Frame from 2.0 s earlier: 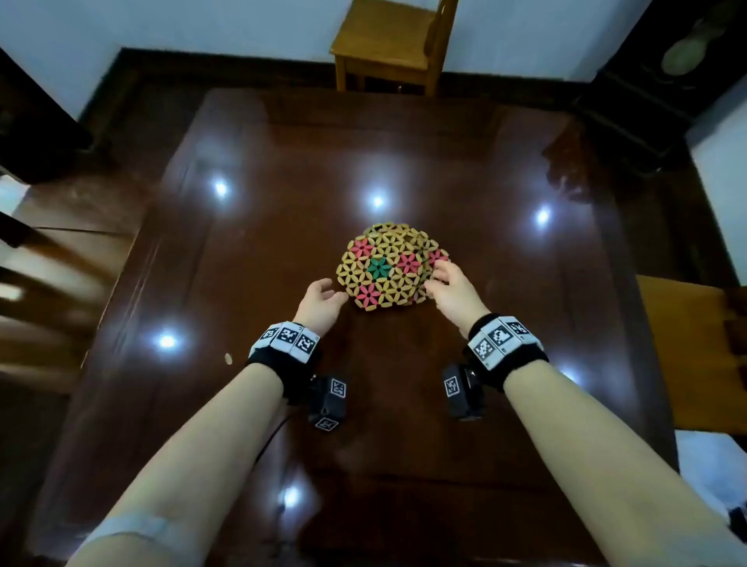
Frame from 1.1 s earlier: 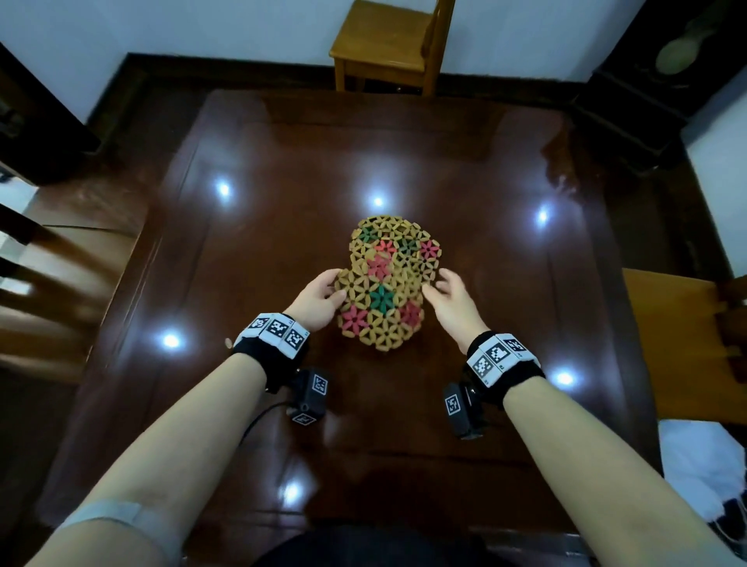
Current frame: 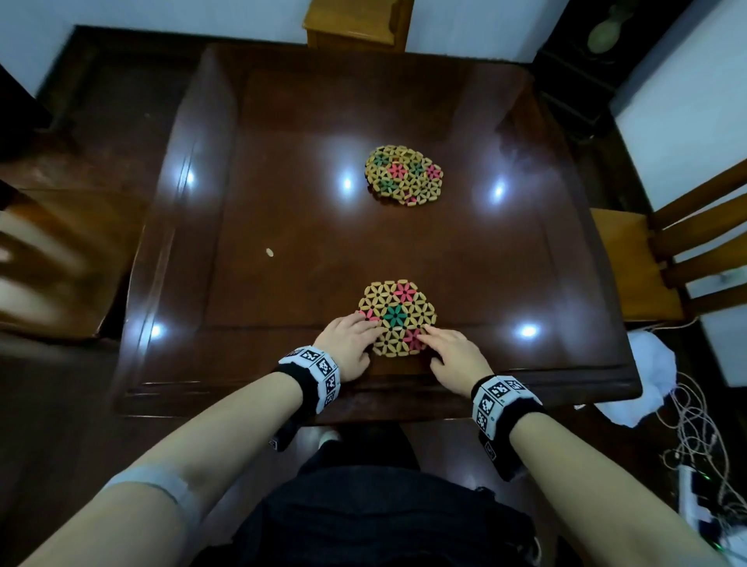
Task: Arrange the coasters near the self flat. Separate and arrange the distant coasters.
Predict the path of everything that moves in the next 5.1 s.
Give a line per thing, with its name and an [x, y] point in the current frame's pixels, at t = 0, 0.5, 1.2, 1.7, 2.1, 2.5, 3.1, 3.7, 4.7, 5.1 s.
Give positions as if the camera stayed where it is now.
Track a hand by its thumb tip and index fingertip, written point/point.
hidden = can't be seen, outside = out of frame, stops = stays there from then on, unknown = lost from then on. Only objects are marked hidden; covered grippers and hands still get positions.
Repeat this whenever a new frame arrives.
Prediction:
wooden coaster with green center and pink flowers: [396, 317] [398, 331] stops
wooden coaster with pink center and green flowers: [397, 172] [397, 172] [397, 172] [397, 172] [397, 172] [397, 172] [395, 172] [403, 172] [235, 263] [218, 246]
left hand: [368, 349]/[384, 322] [367, 370]/[385, 341] [368, 369]/[384, 341] [363, 358]/[380, 332] [364, 346]/[378, 320] [364, 275]/[369, 254] [357, 218]/[354, 209] [359, 202]/[358, 197] [189, 243]/[194, 242] [176, 226]/[181, 223]
right hand: [436, 356]/[417, 332] [438, 376]/[421, 347] [436, 376]/[420, 347] [434, 368]/[419, 345] [433, 357]/[420, 335] [450, 292]/[437, 279] [396, 176]/[426, 156] [417, 159]/[428, 153] [249, 267]/[253, 264] [231, 248]/[236, 249]

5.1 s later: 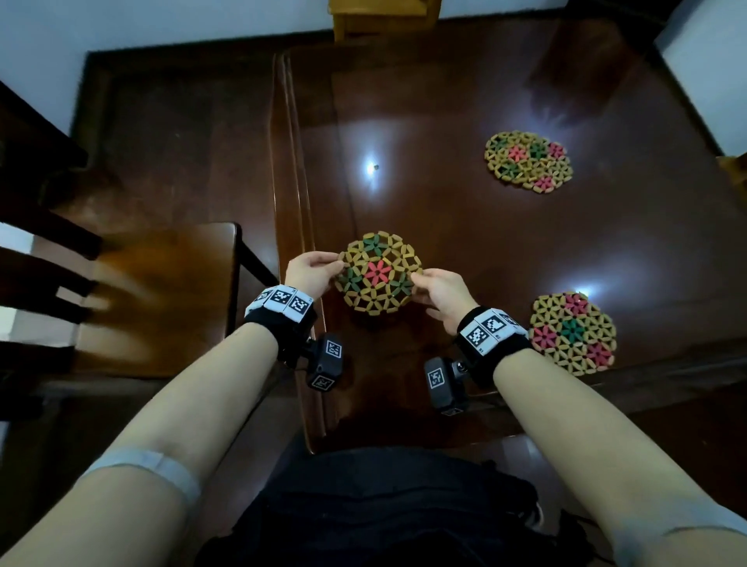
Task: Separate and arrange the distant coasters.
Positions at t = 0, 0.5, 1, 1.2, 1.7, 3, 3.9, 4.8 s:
wooden coaster with pink center and green flowers: [377, 272] [338, 256] [336, 241] [339, 225] [366, 193] [344, 201] [345, 203] [347, 207]
left hand: [342, 261]/[340, 255] [317, 233]/[320, 230] [309, 210]/[322, 209] [317, 199]/[333, 192] [354, 169]/[377, 159] [322, 189]/[356, 189] stops
right hand: [411, 276]/[406, 274] [362, 273]/[365, 270] [356, 261]/[371, 253] [356, 251]/[371, 243] [372, 221]/[386, 213] [351, 221]/[350, 220] [342, 215]/[364, 203] [342, 218]/[364, 206]

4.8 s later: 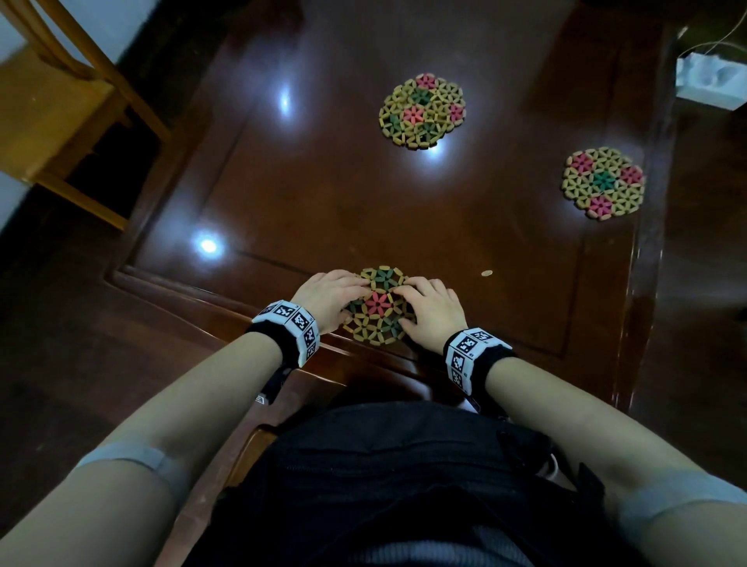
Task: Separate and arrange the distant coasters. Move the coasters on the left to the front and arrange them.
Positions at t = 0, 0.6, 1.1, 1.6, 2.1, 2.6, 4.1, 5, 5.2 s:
wooden coaster with pink center and green flowers: [413, 116] [413, 116] [413, 116] [408, 130] [349, 156] [210, 219] [128, 98] [250, 71] [255, 85]
left hand: [350, 313]/[373, 284] [358, 265]/[367, 242] [376, 114]/[358, 112] [396, 117]/[390, 121] [330, 139]/[330, 146] [187, 196]/[187, 201] [102, 71]/[122, 61] [240, 43]/[269, 50] [250, 50]/[280, 62]
right hand: [401, 316]/[395, 286] [417, 279]/[414, 254] [445, 143]/[458, 150] [432, 119]/[438, 135] [374, 154]/[375, 153] [236, 223]/[240, 231] [128, 110]/[158, 113] [228, 76]/[262, 81] [232, 93]/[264, 101]

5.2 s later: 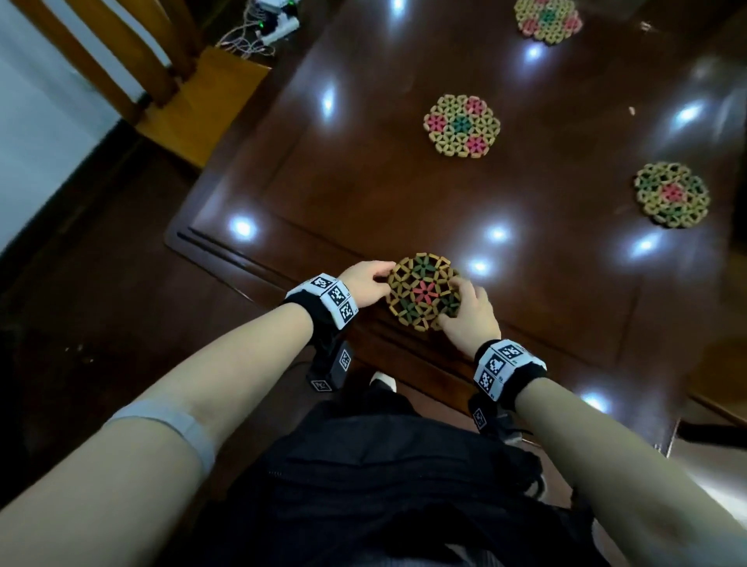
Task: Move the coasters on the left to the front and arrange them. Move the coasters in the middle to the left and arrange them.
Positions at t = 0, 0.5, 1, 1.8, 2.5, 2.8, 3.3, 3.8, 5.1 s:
wooden coaster with green center and pink flowers: [461, 125] [461, 125] [461, 125] [461, 125] [461, 125] [461, 125] [461, 125] [461, 125] [394, 139]
left hand: [387, 288]/[390, 262] [402, 317]/[425, 274] [407, 305]/[424, 270] [392, 293]/[417, 260] [388, 295]/[409, 265] [389, 294]/[411, 265] [401, 250]/[419, 221] [433, 146]/[424, 131] [381, 122]/[382, 99]
right hand: [441, 315]/[451, 280] [429, 328]/[450, 300] [458, 323]/[453, 301] [448, 317]/[442, 294] [440, 318]/[437, 295] [441, 320]/[437, 296] [474, 292]/[481, 268] [488, 182]/[497, 169] [417, 136]/[426, 132]

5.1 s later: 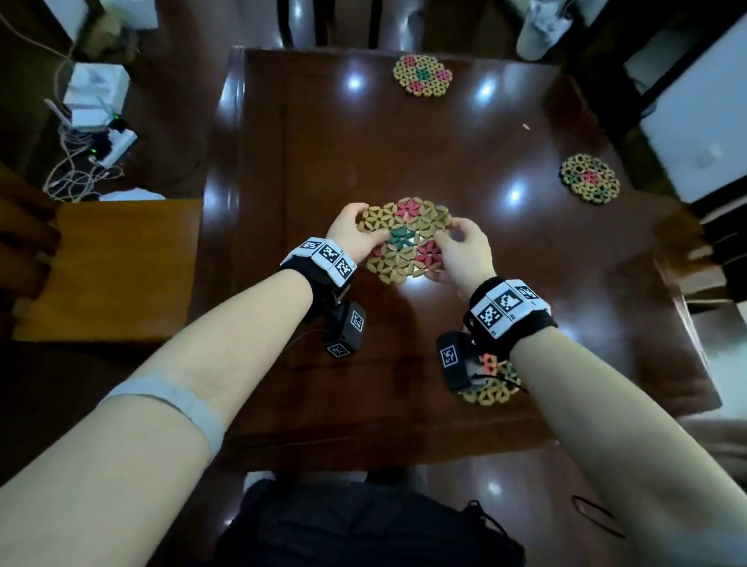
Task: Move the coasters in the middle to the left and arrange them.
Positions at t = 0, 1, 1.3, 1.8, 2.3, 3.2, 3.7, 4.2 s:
wooden coaster with green center and pink flowers: [404, 238] [280, 240] [270, 217] [271, 201] [273, 198] stops
left hand: [391, 231]/[369, 205] [252, 231]/[258, 221] [248, 214]/[253, 200] [242, 202]/[258, 197] [244, 193]/[256, 171] [244, 170]/[230, 150] [248, 184]/[230, 150] [248, 184]/[230, 149]
right hand: [439, 232]/[439, 223] [299, 238]/[310, 226] [280, 213]/[291, 207] [280, 191]/[294, 188] [287, 217]/[303, 200] [274, 211]/[287, 193] [276, 217]/[287, 195] [273, 218]/[286, 196]

